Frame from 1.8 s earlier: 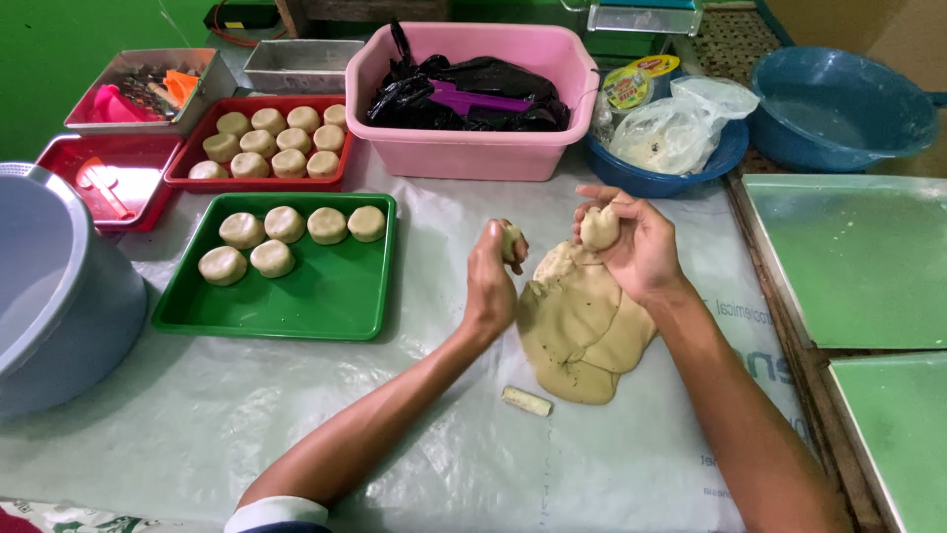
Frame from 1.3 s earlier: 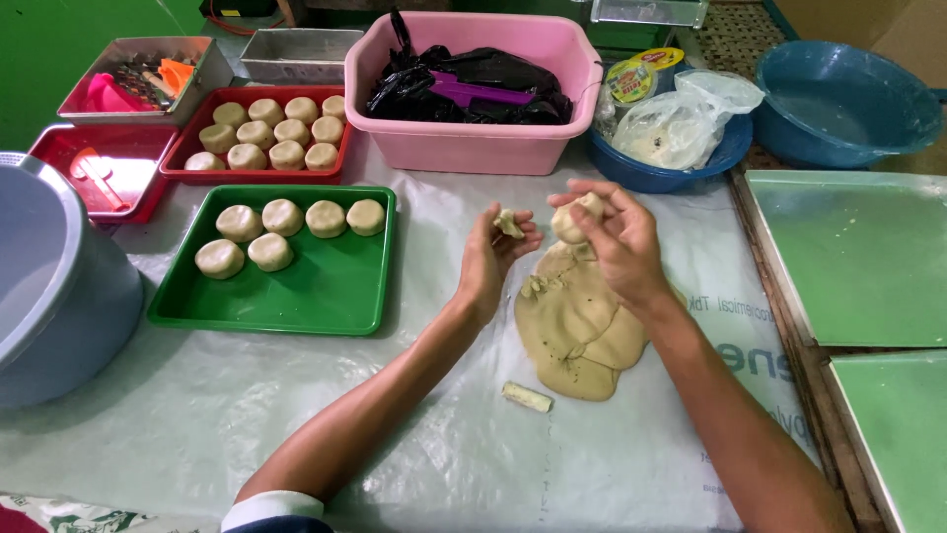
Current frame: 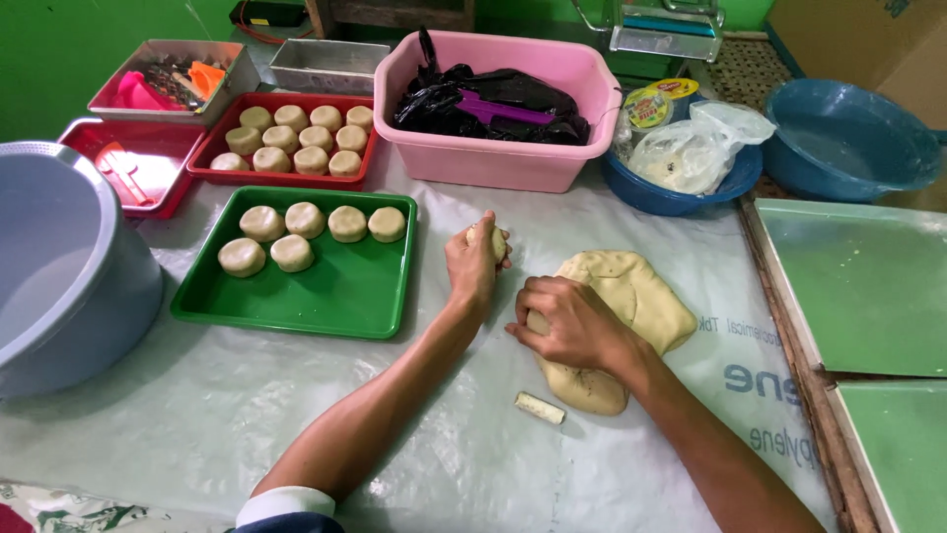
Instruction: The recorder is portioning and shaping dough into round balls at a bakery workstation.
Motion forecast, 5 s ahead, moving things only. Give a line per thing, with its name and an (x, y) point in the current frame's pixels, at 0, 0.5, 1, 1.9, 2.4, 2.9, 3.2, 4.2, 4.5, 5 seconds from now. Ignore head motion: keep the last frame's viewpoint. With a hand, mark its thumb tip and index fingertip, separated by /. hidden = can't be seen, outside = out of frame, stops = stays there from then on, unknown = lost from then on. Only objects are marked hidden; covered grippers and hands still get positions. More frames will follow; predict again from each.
small ball of pale dough: (490, 241) (505, 258) (505, 254) (514, 260) (517, 274) (527, 263) (534, 266) (510, 264) stops
left hand: (489, 213)/(503, 236) (508, 217)/(514, 254) (508, 233)/(511, 226) (518, 239)/(521, 233) (538, 247)/(538, 253) (560, 244)/(555, 244) (574, 257)/(564, 250) (516, 222)/(516, 272) (521, 223)/(513, 275) (510, 221)/(514, 256)
right hand: (513, 328)/(529, 325) (504, 324)/(538, 329) (503, 318)/(536, 325) (553, 309)/(538, 300) (553, 296)/(547, 287) (581, 241)/(575, 226) (556, 267)/(557, 234) (570, 245)/(561, 239) (569, 245)/(559, 243) (585, 238)/(579, 231)

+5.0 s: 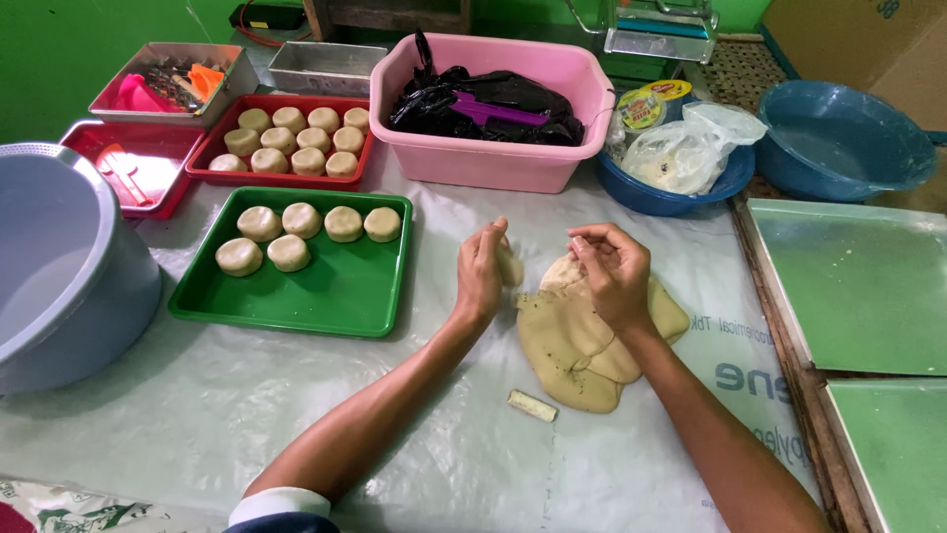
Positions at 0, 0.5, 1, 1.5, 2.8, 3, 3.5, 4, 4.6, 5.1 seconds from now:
small ball of pale dough: (507, 264) (571, 255) (594, 242) (593, 265) (595, 246) (601, 245) (591, 240) (584, 239) (584, 251) (585, 248)
left hand: (503, 223)/(507, 258) (541, 242)/(546, 206) (532, 239)/(536, 235) (570, 264)/(564, 248) (556, 234)/(558, 228) (555, 232)/(555, 224) (555, 235)/(554, 229) (547, 228)/(547, 225) (558, 238)/(553, 233) (560, 240)/(552, 234)
right hand: (576, 239)/(571, 232) (541, 255)/(555, 209) (576, 231)/(570, 210) (560, 243)/(568, 283) (560, 229)/(575, 270) (575, 221)/(587, 267) (610, 194)/(574, 259) (581, 211)/(574, 246) (578, 211)/(576, 252) (582, 215)/(574, 258)

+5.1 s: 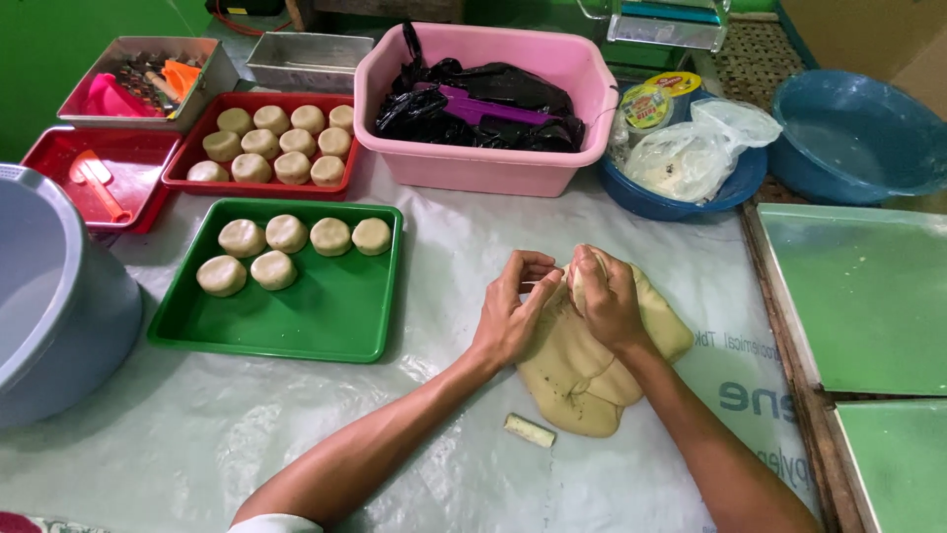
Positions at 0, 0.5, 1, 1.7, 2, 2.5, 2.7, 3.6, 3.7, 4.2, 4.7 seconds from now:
small ball of pale dough: (583, 280) (585, 289) (556, 260) (520, 274) (514, 277) (513, 279) (516, 279) (533, 295) (528, 292) (534, 284) (530, 284)
left hand: (557, 274)/(549, 264) (558, 277)/(549, 265) (548, 265)/(543, 244) (548, 274)/(554, 256) (555, 268)/(545, 284) (548, 253)/(529, 305) (551, 260)/(538, 300) (560, 296)/(554, 301) (548, 295)/(545, 305) (537, 298)/(550, 272) (551, 265)/(549, 282)
right hand: (580, 246)/(571, 289) (590, 247)/(576, 282) (556, 274)/(553, 243) (548, 287)/(566, 221) (556, 284)/(561, 237) (558, 274)/(554, 249) (553, 273)/(548, 250) (524, 305)/(530, 281) (527, 298)/(527, 290) (540, 294)/(535, 273) (551, 287)/(538, 283)

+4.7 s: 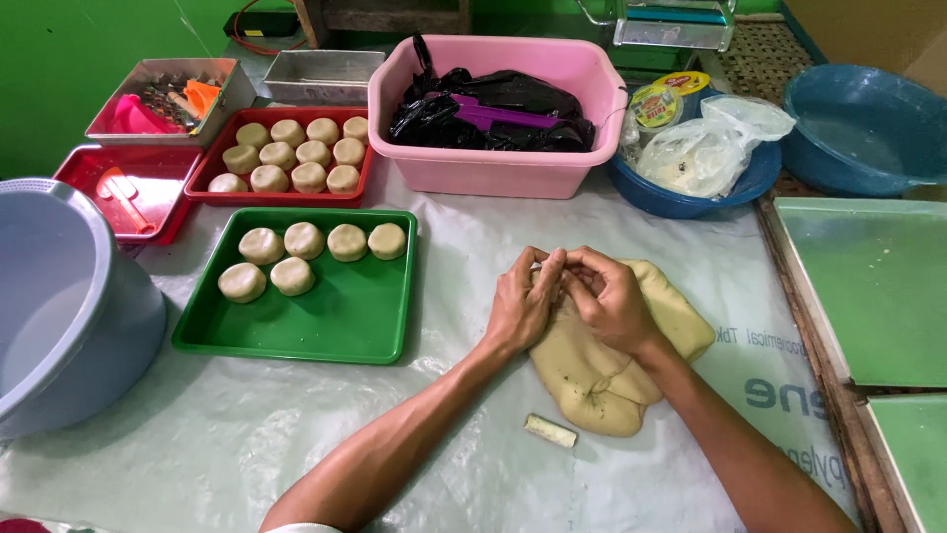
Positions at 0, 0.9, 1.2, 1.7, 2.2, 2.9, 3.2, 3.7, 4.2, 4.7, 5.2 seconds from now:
small ball of pale dough: (542, 277) (548, 270) (550, 271) (529, 272) (526, 273) (516, 268) (516, 263) (514, 265) (525, 277) (538, 282) (554, 289)
left hand: (562, 256)/(561, 274) (559, 250)/(565, 271) (556, 255)/(557, 280) (550, 259)/(550, 261) (551, 267)/(546, 273) (546, 256)/(535, 279) (544, 256)/(537, 252) (531, 246)/(550, 256) (529, 235)/(539, 286) (498, 206)/(573, 230) (477, 206)/(530, 187)
right hand: (563, 278)/(550, 275) (560, 265)/(559, 253) (564, 257)/(564, 245) (573, 262)/(558, 256) (561, 322)/(560, 313) (554, 328)/(549, 313) (553, 326)/(554, 320) (570, 294)/(559, 282) (576, 267)/(574, 249) (526, 259)/(518, 244) (501, 281)/(504, 275)

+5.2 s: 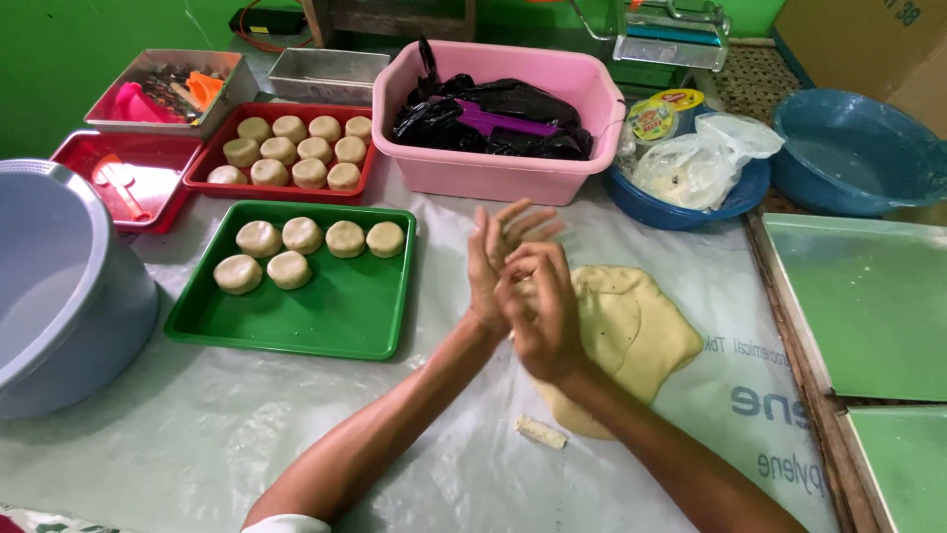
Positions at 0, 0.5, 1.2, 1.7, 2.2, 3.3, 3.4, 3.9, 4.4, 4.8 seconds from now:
small ball of pale dough: (550, 297) (570, 305) (581, 297) (528, 282) (503, 285) hidden hidden hidden hidden (566, 288)
left hand: (476, 212)/(529, 196) (559, 291)/(560, 212) (593, 333)/(570, 215) (508, 257)/(516, 194) (470, 215)/(467, 162) (588, 330)/(559, 207) (526, 251)/(497, 174) (615, 356)/(573, 208) (652, 419)/(624, 251) (590, 310)/(547, 196)
right hand: (499, 286)/(502, 281) (583, 245)/(593, 192) (628, 218)/(597, 166) (524, 259)/(545, 197) (513, 286)/(509, 243) (576, 250)/(536, 234) (545, 276)/(515, 246) (601, 250)/(540, 231) (634, 217)/(555, 212) (636, 229)/(554, 216)

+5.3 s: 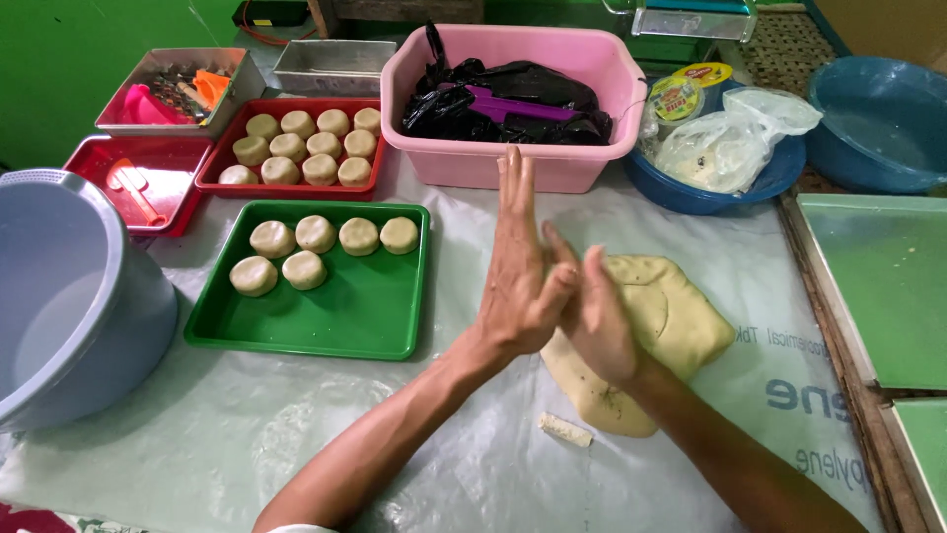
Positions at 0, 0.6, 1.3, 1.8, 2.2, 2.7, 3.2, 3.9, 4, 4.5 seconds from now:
small ball of pale dough: hidden hidden (585, 294) (564, 286) (578, 296) (595, 307) (612, 318) (523, 279) (524, 278) (547, 253)
left hand: (574, 276)/(528, 161) (558, 251)/(525, 166) (629, 321)/(560, 193) (609, 289)/(534, 170) (601, 295)/(550, 178) (660, 384)/(604, 217) (664, 384)/(612, 243) (465, 200)/(505, 198) (483, 201)/(509, 211) (559, 246)/(556, 243)
right hand: (604, 236)/(539, 212) (610, 254)/(539, 221) (658, 216)/(576, 184) (636, 236)/(557, 212) (570, 263)/(500, 253) (610, 244)/(534, 233) (661, 213)/(585, 208) (518, 325)/(509, 235) (513, 320)/(512, 240) (532, 289)/(545, 217)

